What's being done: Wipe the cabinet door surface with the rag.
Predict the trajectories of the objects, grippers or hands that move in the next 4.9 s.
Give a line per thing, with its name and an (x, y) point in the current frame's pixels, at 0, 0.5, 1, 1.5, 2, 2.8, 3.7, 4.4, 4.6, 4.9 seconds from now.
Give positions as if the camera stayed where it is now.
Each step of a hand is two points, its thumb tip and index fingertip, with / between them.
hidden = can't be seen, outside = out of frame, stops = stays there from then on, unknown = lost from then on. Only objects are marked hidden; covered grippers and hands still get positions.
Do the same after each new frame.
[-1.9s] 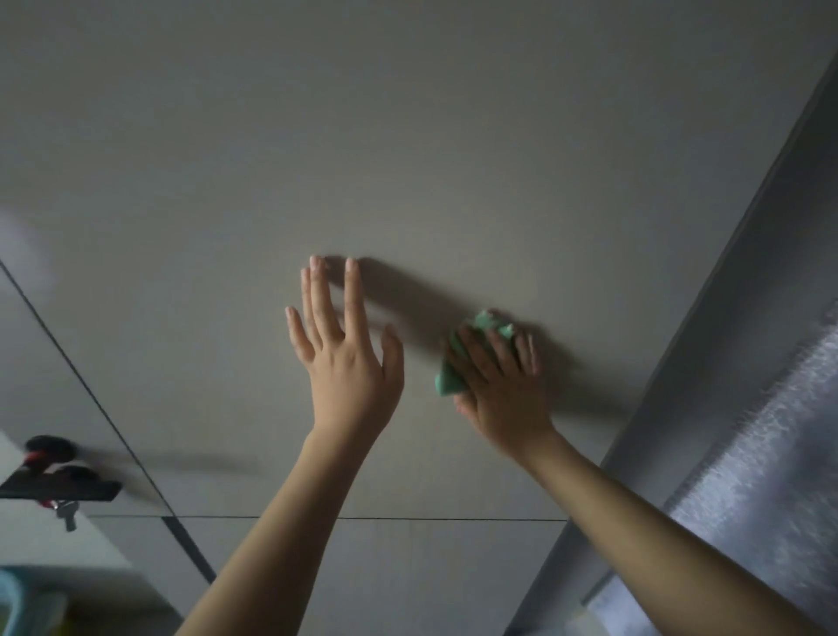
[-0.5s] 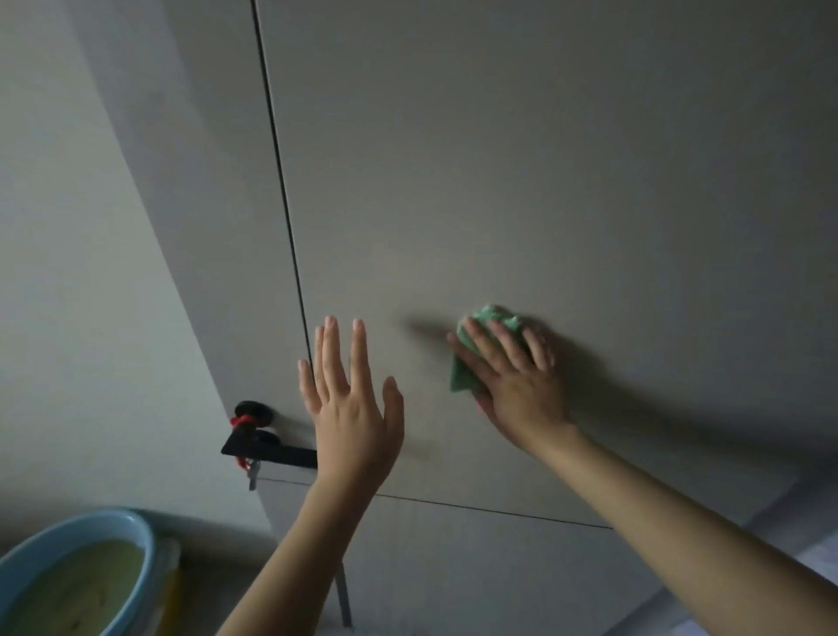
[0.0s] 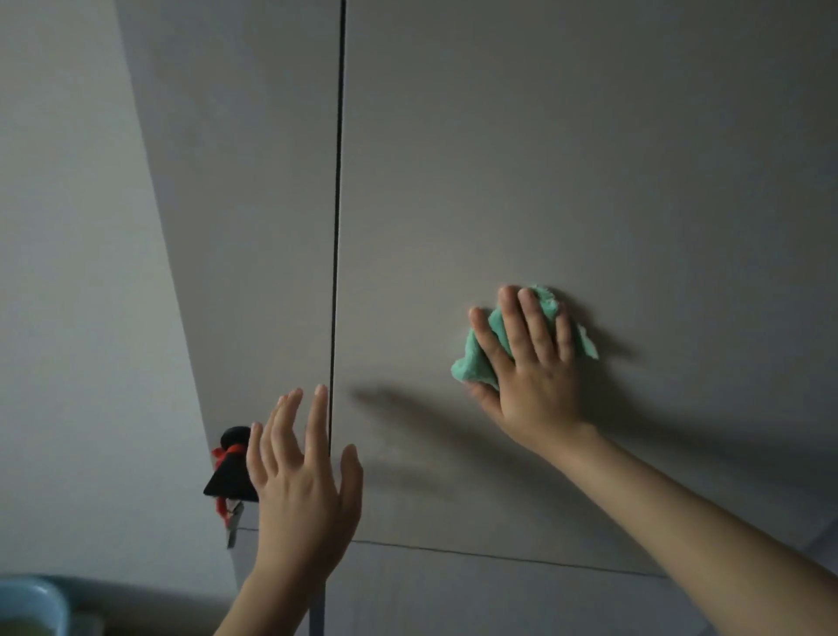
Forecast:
green and pink rag: (519, 340) (423, 390) (370, 449) (389, 436) (457, 405) (509, 419) (502, 424) (470, 483) (421, 464) (410, 526)
left hand: (348, 447)/(318, 390) (320, 468)/(305, 452) (321, 476)/(289, 433) (316, 472)/(290, 435) (317, 484)/(288, 434) (319, 490)/(305, 465) (321, 502)/(304, 482) (326, 489)/(309, 482) (321, 482)/(307, 477) (322, 472)/(309, 477)
right hand: (463, 365)/(471, 301) (391, 401)/(382, 353) (346, 463)/(322, 429) (372, 450)/(336, 426) (435, 417)/(422, 373) (472, 425)/(484, 372) (454, 422)/(483, 387) (451, 496)/(439, 455) (378, 476)/(390, 430) (394, 540)/(375, 508)

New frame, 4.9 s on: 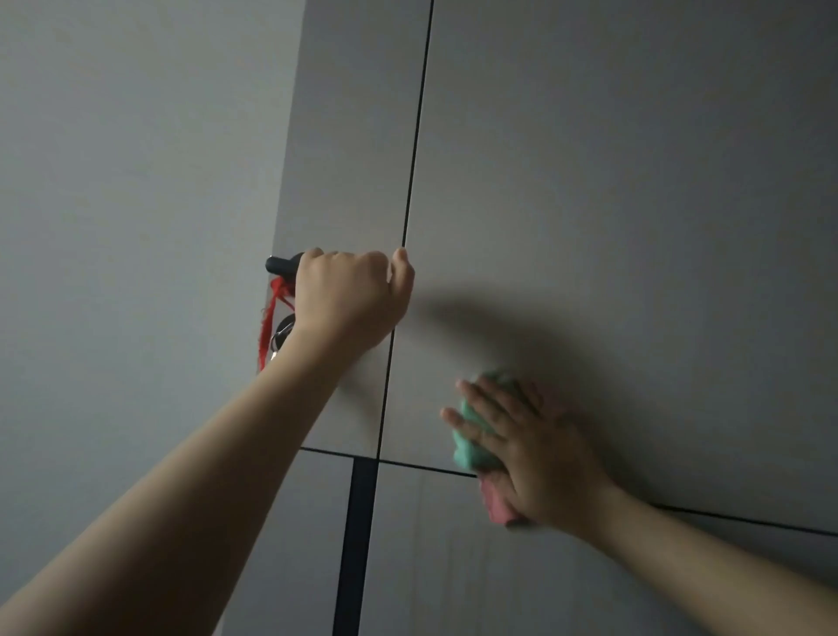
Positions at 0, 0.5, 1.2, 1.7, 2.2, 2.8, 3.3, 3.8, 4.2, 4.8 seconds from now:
green and pink rag: (498, 435) (439, 439) (425, 412) (522, 397) (715, 287) (717, 230) (793, 191) outside outside outside
left hand: (400, 244)/(378, 290) (399, 245)/(379, 291) (397, 244)/(377, 288) (394, 249)/(374, 298) (507, 261)/(487, 252) (634, 237)/(583, 189) (639, 240)/(583, 188) (668, 240)/(625, 186) (779, 280)/(724, 201) (780, 286)/(717, 207)
right hand: (476, 465)/(447, 407) (427, 467)/(395, 410) (407, 437)/(397, 374) (506, 412)/(484, 357) (679, 289)/(687, 237) (680, 243)/(675, 191) (754, 197)/(770, 134) (834, 233)/outside outside outside

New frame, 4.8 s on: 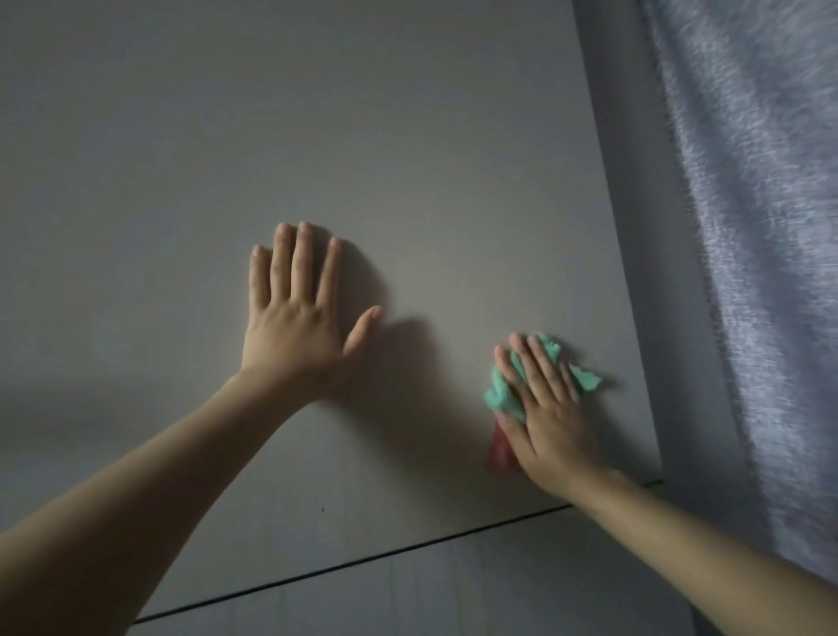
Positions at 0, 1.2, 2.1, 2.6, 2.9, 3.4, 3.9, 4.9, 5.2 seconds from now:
green and pink rag: (529, 391) (470, 449) (286, 554) (284, 536) (277, 576) (366, 598) (466, 530) (563, 532) (616, 523)
left hand: (376, 305)/(329, 233) (265, 420)/(229, 344) (122, 475)/(99, 389) (119, 468)/(95, 387) (128, 470)/(90, 388) (233, 503)/(206, 423) (362, 468)/(334, 398) (378, 474)/(338, 396) (381, 475)/(342, 397)
right hand: (494, 389)/(502, 336) (431, 446)/(457, 387) (276, 607)/(225, 531) (264, 579)/(230, 504) (233, 622)/(223, 527) outside/(319, 550) (423, 541)/(428, 465) (533, 522)/(575, 478) (599, 515)/(629, 476)

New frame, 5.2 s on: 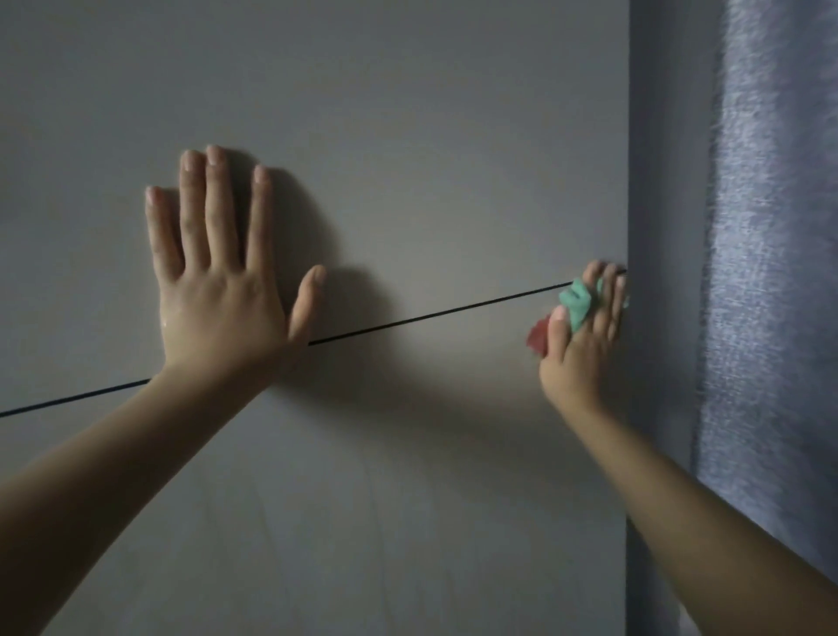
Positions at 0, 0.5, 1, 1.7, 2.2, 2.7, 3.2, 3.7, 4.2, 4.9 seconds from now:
green and pink rag: (574, 309) (568, 342) (454, 406) (316, 373) (200, 339) (27, 456) (15, 551) (38, 621) outside outside
left hand: (320, 258)/(254, 158) (324, 257)/(253, 160) (315, 261)/(254, 166) outside outside outside outside outside outside outside
right hand: (558, 301)/(594, 266) (549, 336)/(592, 314) (415, 402)/(456, 348) (272, 382)/(285, 304) (147, 351)/(153, 261) outside outside outside outside outside

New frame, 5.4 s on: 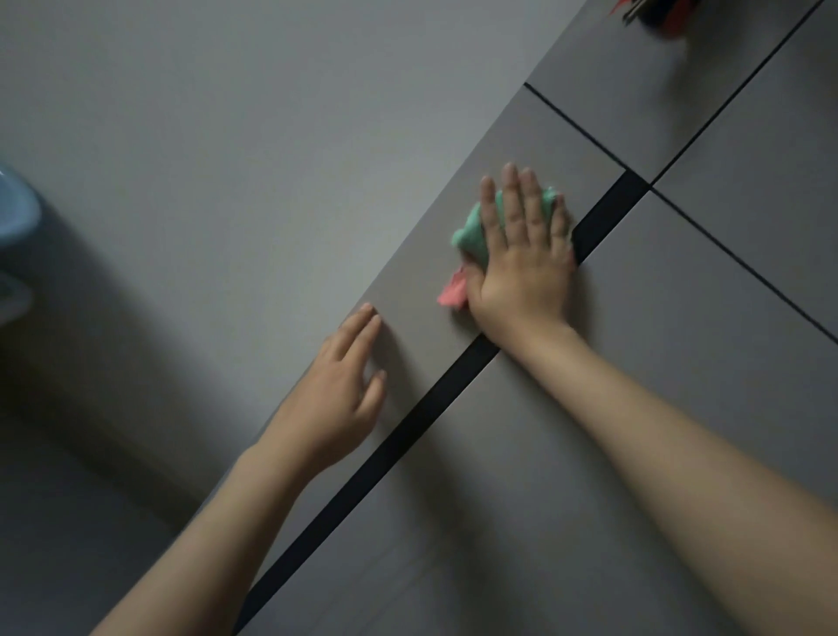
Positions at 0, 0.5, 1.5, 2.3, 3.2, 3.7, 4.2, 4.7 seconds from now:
green and pink rag: (499, 240) (473, 386) (473, 570) (377, 561) outside outside outside outside
left hand: (383, 367)/(380, 306) (381, 406)/(375, 333) (396, 410)/(370, 358) (374, 438)/(358, 385) (368, 437)/(355, 388) (362, 433)/(347, 389) (358, 438)/(338, 403) (360, 445)/(348, 418)
right hand: (465, 255)/(487, 184) (451, 404)/(445, 340) (455, 576)/(433, 528) (376, 581)/(344, 544) outside outside unknown

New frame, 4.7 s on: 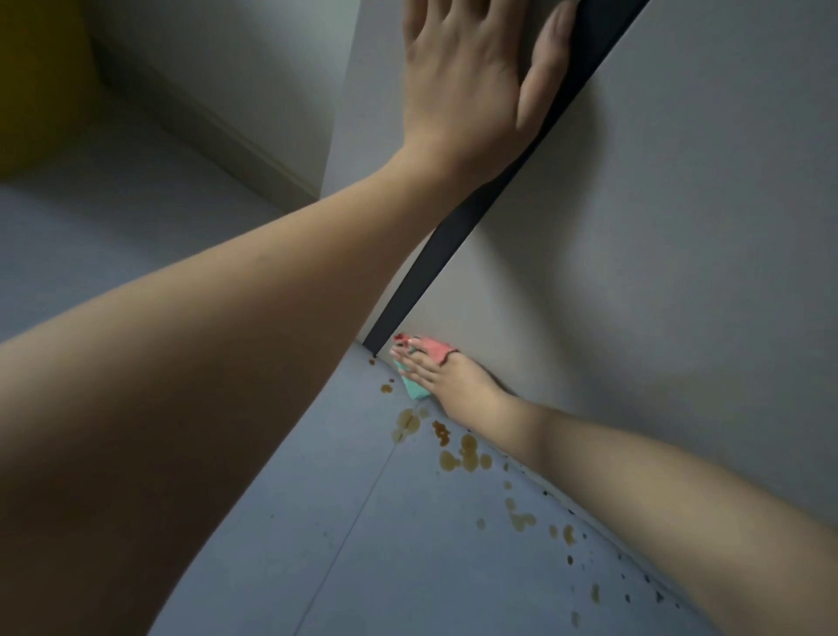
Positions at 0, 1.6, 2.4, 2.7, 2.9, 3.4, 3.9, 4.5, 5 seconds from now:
green and pink rag: (420, 363) hidden (552, 477) (507, 447) (522, 460) (431, 394) (571, 487) (629, 405) (553, 434)
left hand: (545, 6)/outside (519, 59)/(484, 17) (554, 214)/(508, 127) (541, 212)/(483, 133) (547, 209)/(489, 133) (536, 207)/(484, 139) (565, 209)/(509, 130) (591, 216)/(531, 118) (581, 214)/(535, 116)

